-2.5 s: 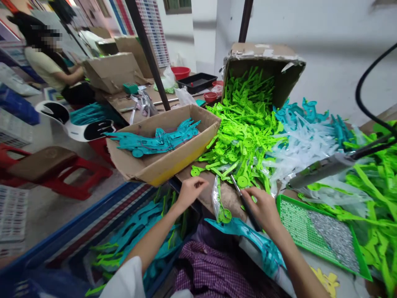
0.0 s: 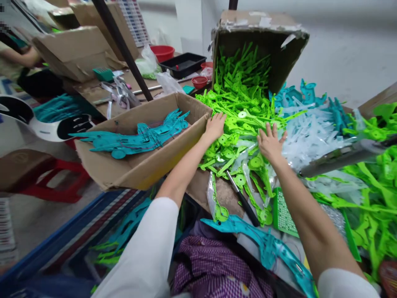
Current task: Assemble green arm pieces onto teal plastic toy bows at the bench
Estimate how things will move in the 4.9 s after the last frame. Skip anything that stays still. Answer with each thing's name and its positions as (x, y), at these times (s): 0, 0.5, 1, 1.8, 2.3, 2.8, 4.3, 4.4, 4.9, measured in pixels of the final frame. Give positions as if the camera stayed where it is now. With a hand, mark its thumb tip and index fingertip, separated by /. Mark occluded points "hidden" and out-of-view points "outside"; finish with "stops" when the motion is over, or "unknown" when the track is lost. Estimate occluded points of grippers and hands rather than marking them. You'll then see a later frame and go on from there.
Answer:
green arm cover piece: hidden hidden hidden (238, 176) (234, 190) (237, 193) (214, 208) (210, 209) (210, 206)
green arm with clear blade: (215, 199) (215, 199) (215, 199) (215, 199) (215, 198) (213, 204) (208, 205) (207, 202) hidden
left hand: (221, 128)/(227, 121) (224, 122)/(228, 120) (207, 131)/(208, 130) (209, 177)/(210, 175) (210, 167)/(215, 165) (210, 181)/(216, 180) (208, 182)/(209, 175) (205, 184)/(207, 178) (210, 185)/(213, 180)
right hand: (260, 137)/(259, 131) (235, 195)/(235, 192) (238, 185)/(237, 184) (237, 199)/(235, 194) (242, 202)/(241, 197) (241, 207)/(243, 199) (209, 237)/(215, 210) (206, 237)/(212, 211) (204, 229)/(210, 206)

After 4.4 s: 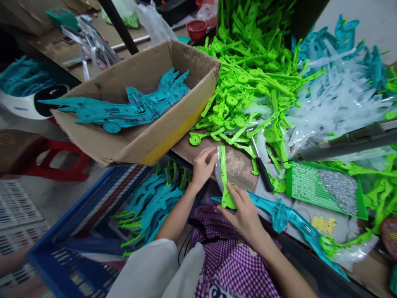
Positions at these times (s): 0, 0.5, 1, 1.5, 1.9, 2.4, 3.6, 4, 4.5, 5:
green arm cover piece: (225, 180) (223, 178) (224, 176) (224, 175) (225, 174) (225, 174) (235, 174) (236, 176) stops
green arm with clear blade: (218, 174) hidden hidden hidden hidden hidden (232, 178) (232, 180) (233, 183) (233, 184)
left hand: (216, 155)/(218, 149) (221, 157)/(223, 151) (221, 156)/(223, 152) (222, 156)/(224, 154) (223, 155)/(224, 153) (223, 156)/(224, 155) (230, 161)/(230, 158) stops
right hand: (222, 206)/(228, 182) (219, 199)/(223, 177) (220, 196)/(225, 177) (228, 196)/(225, 184) (229, 195)/(225, 183) (229, 194)/(225, 184) (246, 203)/(239, 188) (246, 200)/(243, 185) (238, 160)/(229, 150) (232, 154)/(225, 149)

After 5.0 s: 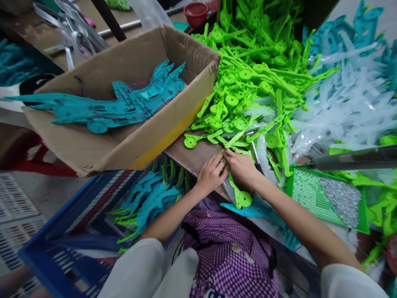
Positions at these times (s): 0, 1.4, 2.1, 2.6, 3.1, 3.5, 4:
grey electric screwdriver: (357, 158) (396, 163) outside (249, 125) (235, 128) outside outside
green arm with clear blade: (230, 190) (230, 184) (231, 187) (230, 189) (230, 191) (229, 187) (234, 181)
left hand: (226, 168)/(227, 162) (229, 166)/(229, 161) (228, 167)/(228, 161) (227, 167)/(226, 162) (226, 168)/(227, 161) (227, 166)/(227, 159) (248, 224)/(254, 203)
right hand: (230, 160)/(223, 153) (376, 156)/(342, 152) outside/(328, 152) (239, 127)/(230, 130) (219, 134)/(218, 138) outside/(364, 170) (385, 179)/(349, 168)

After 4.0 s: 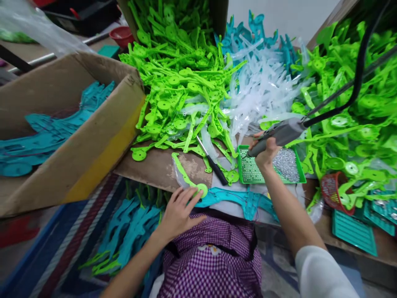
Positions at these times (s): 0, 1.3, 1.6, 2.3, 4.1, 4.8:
grey electric screwdriver: (278, 136) (198, 155) (175, 157) (192, 152) hidden (205, 183)
green arm cover piece: (187, 178) (188, 179) (187, 177) (188, 179) (184, 162) (185, 165)
left hand: (203, 215)/(203, 193) (192, 204)/(196, 190) (191, 205)/(196, 191) (193, 207)/(196, 191) (195, 179)/(195, 181) (198, 181)/(200, 180)
right hand: (270, 138)/(257, 138) (196, 168)/(186, 160) (170, 169)/(168, 163) (208, 159)/(194, 153) unknown

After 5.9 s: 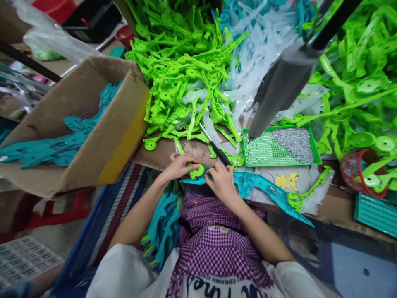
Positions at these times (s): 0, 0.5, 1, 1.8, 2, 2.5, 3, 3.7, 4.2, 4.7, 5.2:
teal plastic bow body: (247, 183) (246, 183) (245, 183) (234, 180) (239, 181) (242, 179) stops
green arm cover piece: (184, 155) (184, 155) (183, 157) (175, 158) stops
green arm cover piece: hidden hidden hidden hidden hidden hidden (341, 112) (353, 106) (374, 175) (327, 195) (313, 230)
green arm with clear blade: (312, 191) (312, 191) (312, 191) (306, 186) (303, 184) (300, 185) (303, 186) (329, 192) (343, 198) (343, 198) (330, 184)
left hand: (200, 165)/(201, 164) (200, 166)/(202, 164) (200, 166)/(201, 165) (211, 174)/(214, 167) (268, 177)/(271, 173) (299, 174)/(300, 173) (317, 129)/(320, 125) (330, 135)/(325, 129) (335, 199)/(348, 187) (321, 228)/(319, 206) (290, 255)/(304, 229)
right hand: (207, 175)/(207, 176) (208, 170)/(208, 173) (207, 181)/(205, 172) (272, 191)/(271, 185) (304, 188)/(303, 183) (329, 185)/(324, 178) (332, 188)/(328, 182) (350, 187)/(346, 180) (391, 172)/outside (338, 193)/(344, 182) (302, 193)/(298, 189)

